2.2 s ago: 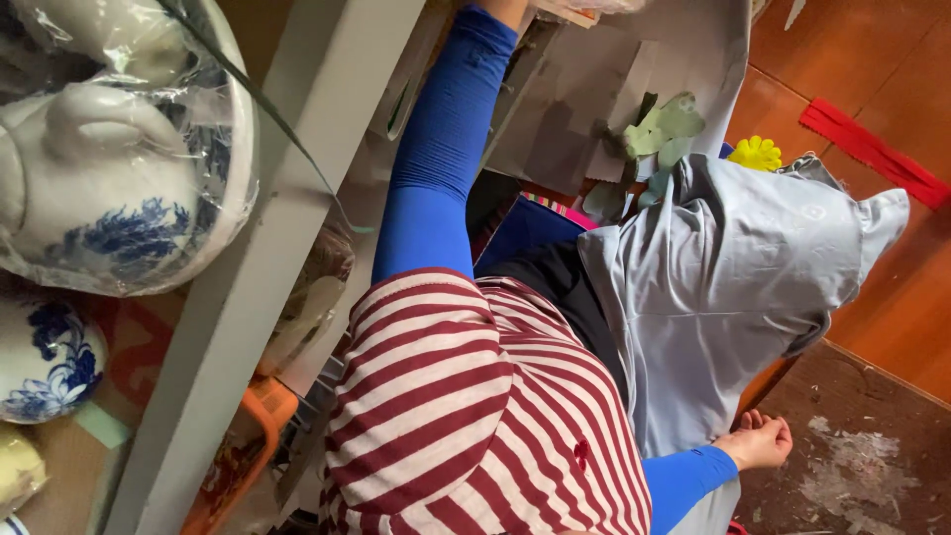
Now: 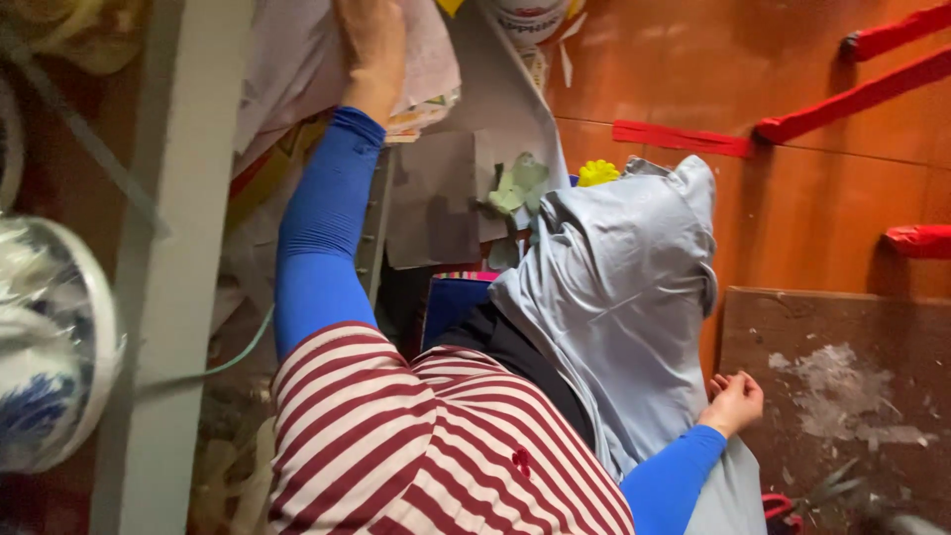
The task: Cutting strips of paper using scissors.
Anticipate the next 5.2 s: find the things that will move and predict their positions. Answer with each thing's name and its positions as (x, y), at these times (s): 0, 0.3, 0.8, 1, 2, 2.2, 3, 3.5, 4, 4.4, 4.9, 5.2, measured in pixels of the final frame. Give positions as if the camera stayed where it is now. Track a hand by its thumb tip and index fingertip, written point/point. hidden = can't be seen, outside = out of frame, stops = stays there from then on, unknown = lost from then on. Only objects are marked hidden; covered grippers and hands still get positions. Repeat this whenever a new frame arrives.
white paper sheets: hidden hidden hidden hidden (662, 179) (720, 313) (785, 351) (838, 410) (683, 427) (757, 414) (730, 297) (740, 279)
right hand: (744, 371)/(744, 371) (731, 388)/(733, 385) (715, 397)/(715, 396) (715, 398)/(714, 396) (723, 373)/(721, 362) (680, 370)/(682, 356) (708, 388)/(716, 374) (760, 445)/(751, 444) (765, 478)/(745, 444) (767, 461)/(778, 450) outside outside

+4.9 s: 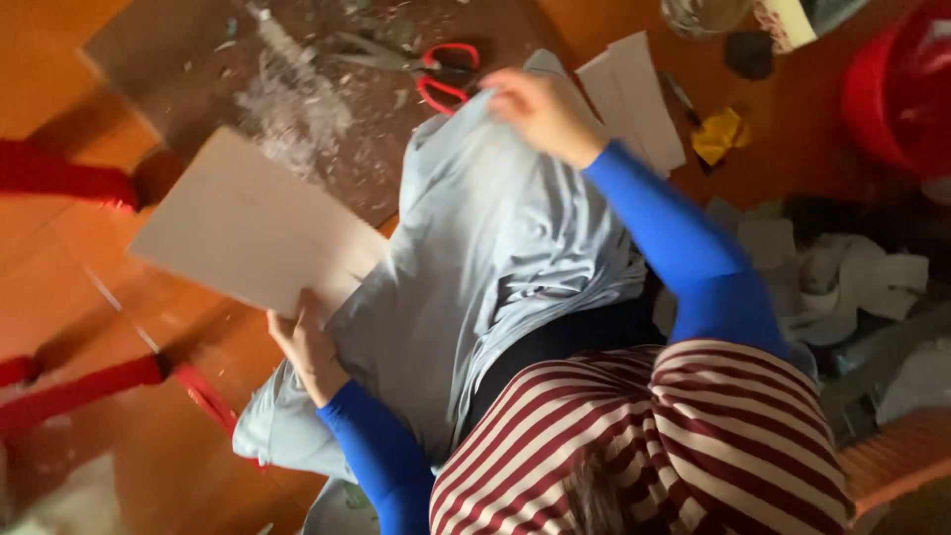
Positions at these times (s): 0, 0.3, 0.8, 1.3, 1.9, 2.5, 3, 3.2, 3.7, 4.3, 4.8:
white paper sheets: (256, 226) (230, 235) (249, 218) (308, 180) (392, 284) (114, 327) (208, 274) (213, 271) (208, 254) (193, 261) (210, 246)
black pinking shears: hidden hidden hidden (727, 195) (456, 203) (395, 309) (396, 316) (391, 318) (393, 316) (386, 309) (381, 312)
left hand: (310, 289)/(300, 285) (291, 291)/(271, 283) (304, 276)/(285, 269) (343, 245)/(336, 234) (405, 350)/(400, 325) (195, 382)/(162, 359) (265, 340)/(233, 319) (268, 339)/(241, 318) (273, 330)/(241, 307) (273, 339)/(243, 312) (287, 328)/(263, 301)
right hand: (502, 106)/(489, 93) (658, 221)/(662, 214) (636, 263)/(638, 261) (716, 202)/(721, 194) (472, 229)/(463, 196) (427, 348)/(377, 305) (424, 360)/(370, 316) (423, 361)/(364, 317) (417, 361)/(363, 313) (404, 352)/(373, 316) (393, 350)/(371, 315)

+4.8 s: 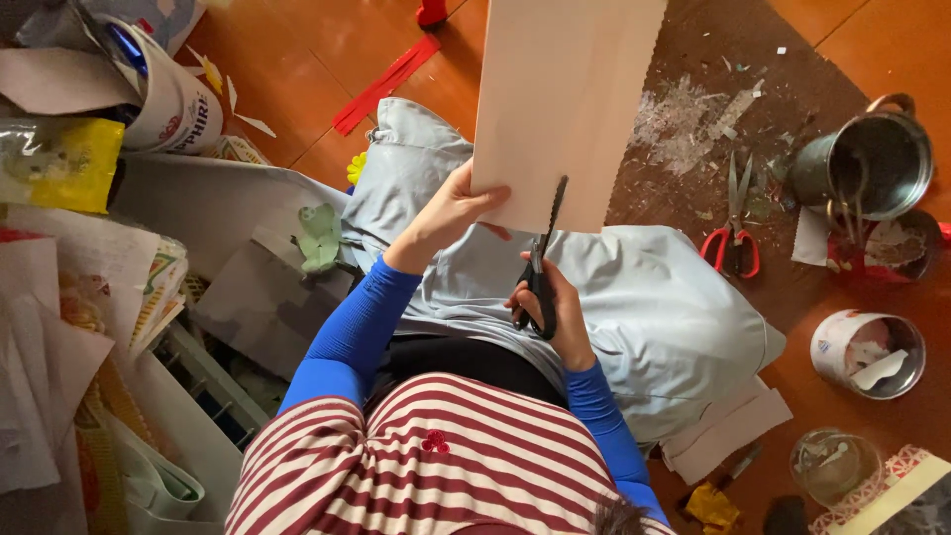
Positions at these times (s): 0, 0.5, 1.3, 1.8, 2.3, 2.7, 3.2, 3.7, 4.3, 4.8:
white paper sheets: (562, 107) (575, 125) (529, 140) (512, 141) (529, 154) (527, 156) (521, 160) (535, 154) (549, 154) (558, 168)
black pinking shears: (541, 263) (548, 263) (540, 264) (533, 263) (536, 264) (537, 262) (535, 265) (538, 263) (550, 250) (553, 246)
left hand: (504, 190)/(515, 162) (513, 204)/(527, 177) (496, 163)/(484, 116) (485, 164)/(471, 117) (495, 176)/(487, 119) (497, 178)/(491, 121) (494, 182)/(489, 130) (497, 178)/(489, 128) (514, 186)/(508, 129) (520, 194)/(517, 134)
right hand: (520, 289)/(524, 254) (529, 285)/(530, 253) (517, 292)/(533, 252) (514, 293)/(553, 233) (531, 297)/(538, 223) (530, 295)/(516, 239) (521, 290)/(523, 239) (519, 284)/(523, 243) (530, 275)/(534, 231) (531, 273)/(545, 234)

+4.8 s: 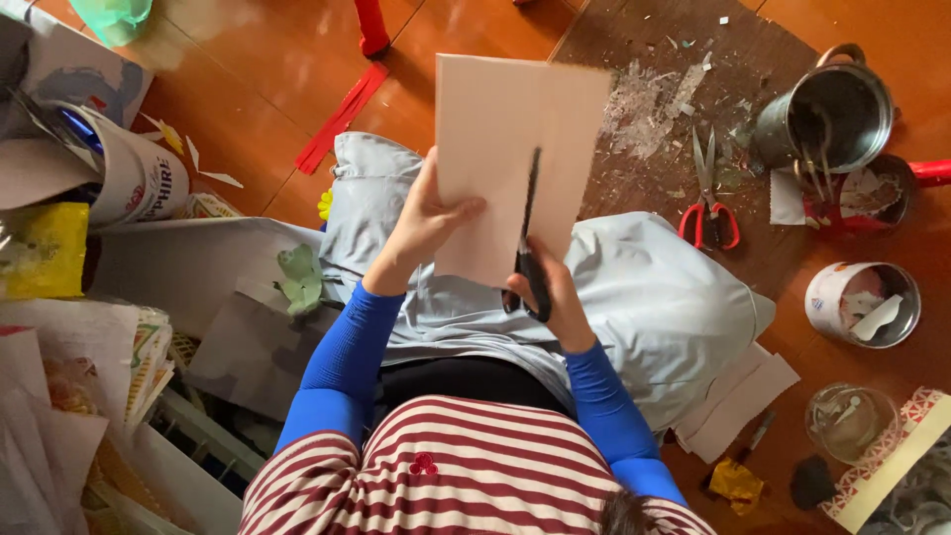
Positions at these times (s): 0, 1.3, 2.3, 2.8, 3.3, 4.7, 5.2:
white paper sheets: (514, 171) (530, 140) (242, 149) (238, 168) stops
black pinking shears: (526, 247) (579, 111) (615, 173) (623, 168) (634, 171) (619, 162) (619, 162)
yellow paper strip: hidden hidden (509, 100) (509, 100) (509, 100) (529, 83) (533, 85)
white zigzag-edged paper strip: hidden hidden (540, 115) (540, 115) (540, 115) (558, 90) (561, 92)
left hand: (484, 203)/(470, 146) (529, 159)/(524, 113) (230, 166)/(203, 129) (388, 97)/(385, 67) (537, 180)/(540, 171) (543, 160)/(540, 154) (538, 164)/(535, 162)
right hand: (508, 276)/(517, 236) (549, 146)/(563, 148) (617, 181)/(635, 168) (618, 186)/(633, 174) (630, 192)/(640, 184) (540, 161)/(566, 107) (533, 155)/(561, 114)

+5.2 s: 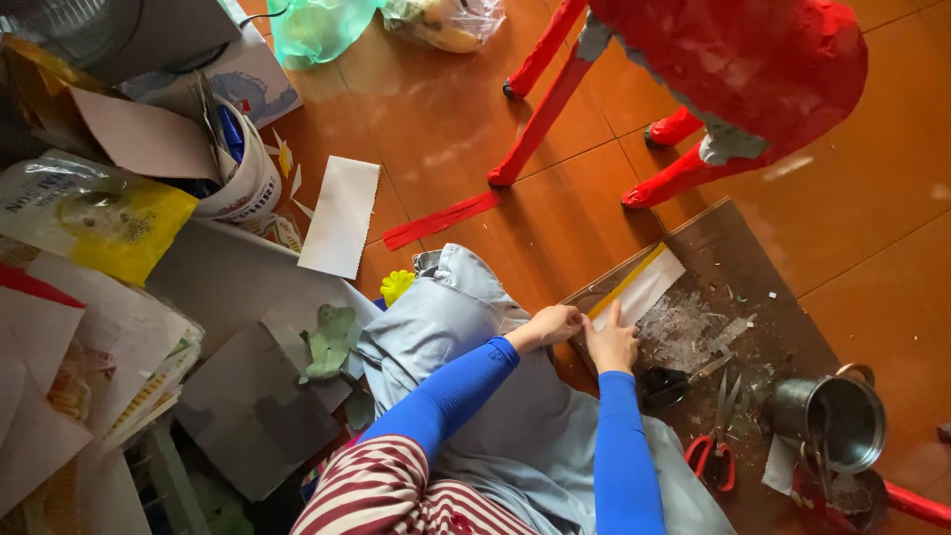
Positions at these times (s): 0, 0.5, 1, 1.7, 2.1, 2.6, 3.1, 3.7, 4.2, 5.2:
yellow paper strip: (627, 281) (641, 273) (650, 294) (580, 289) (583, 287) (585, 284) stops
white zigzag-edged paper strip: (640, 290) (645, 290) (638, 299) (566, 295) (571, 298) stops
left hand: (583, 325)/(579, 320) (581, 325)/(579, 306) (588, 323)/(581, 321) (586, 313)/(583, 304) stops
right hand: (583, 316)/(621, 295) (600, 323)/(625, 299) (623, 347)/(648, 324) (569, 361)/(580, 331) (551, 354)/(574, 332) stops

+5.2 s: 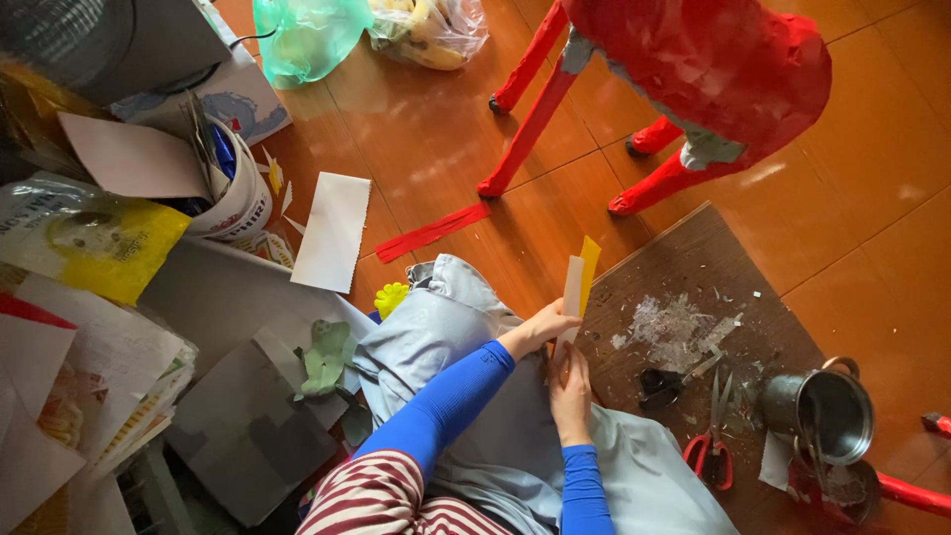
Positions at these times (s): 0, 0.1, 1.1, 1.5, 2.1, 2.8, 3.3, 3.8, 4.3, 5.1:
yellow paper strip: (584, 290) (584, 290) (584, 304) (581, 307) (579, 307) (577, 304) (576, 303) (591, 292) (560, 257) (596, 288)
white zigzag-edged paper strip: (571, 305) (571, 305) (596, 333) (589, 334) (588, 338) (590, 335) (590, 336) (596, 324) (621, 332) (686, 322)
white and yellow paper strip: hidden hidden hidden hidden hidden hidden hidden hidden (576, 283) (622, 306)
left hand: (582, 320)/(584, 308) (582, 320)/(582, 307) (583, 327)/(587, 323) (580, 319)/(583, 324) (579, 319)/(577, 326) (576, 310)/(578, 318) (571, 309)/(574, 314) (581, 328)/(588, 315) (567, 295)/(571, 283) (587, 304)/(590, 312)
right hand: (552, 359)/(569, 340) (552, 359)/(569, 340) (588, 355)/(586, 373) (592, 356)/(587, 369) (593, 356)/(585, 373) (594, 355)/(588, 374) (593, 356)/(587, 356) (601, 347)/(596, 349) (617, 352)/(617, 349) (612, 331)/(609, 338)

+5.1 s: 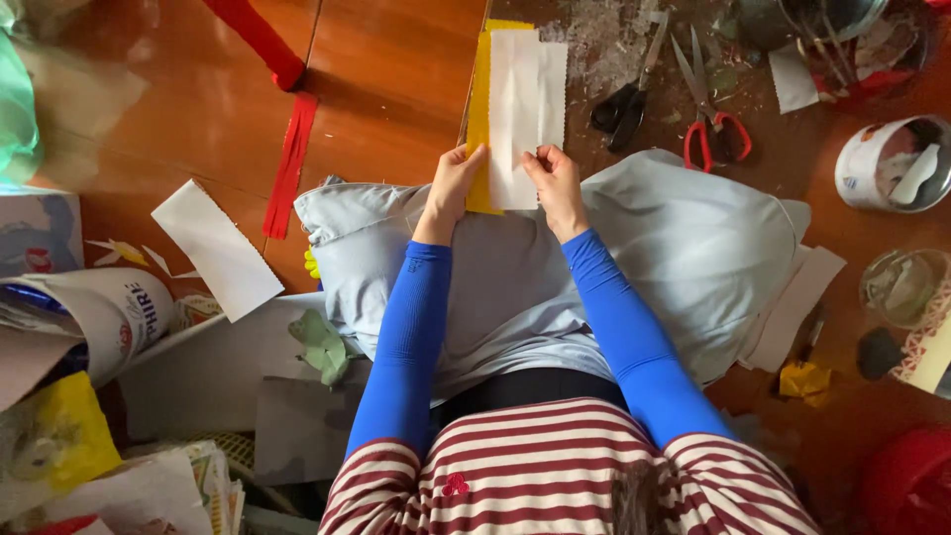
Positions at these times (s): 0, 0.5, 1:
white and yellow paper strip: (514, 119) (521, 121) (680, 91)
right hand: (523, 153)/(527, 162) (534, 149)/(539, 154) (608, 132)/(640, 104)

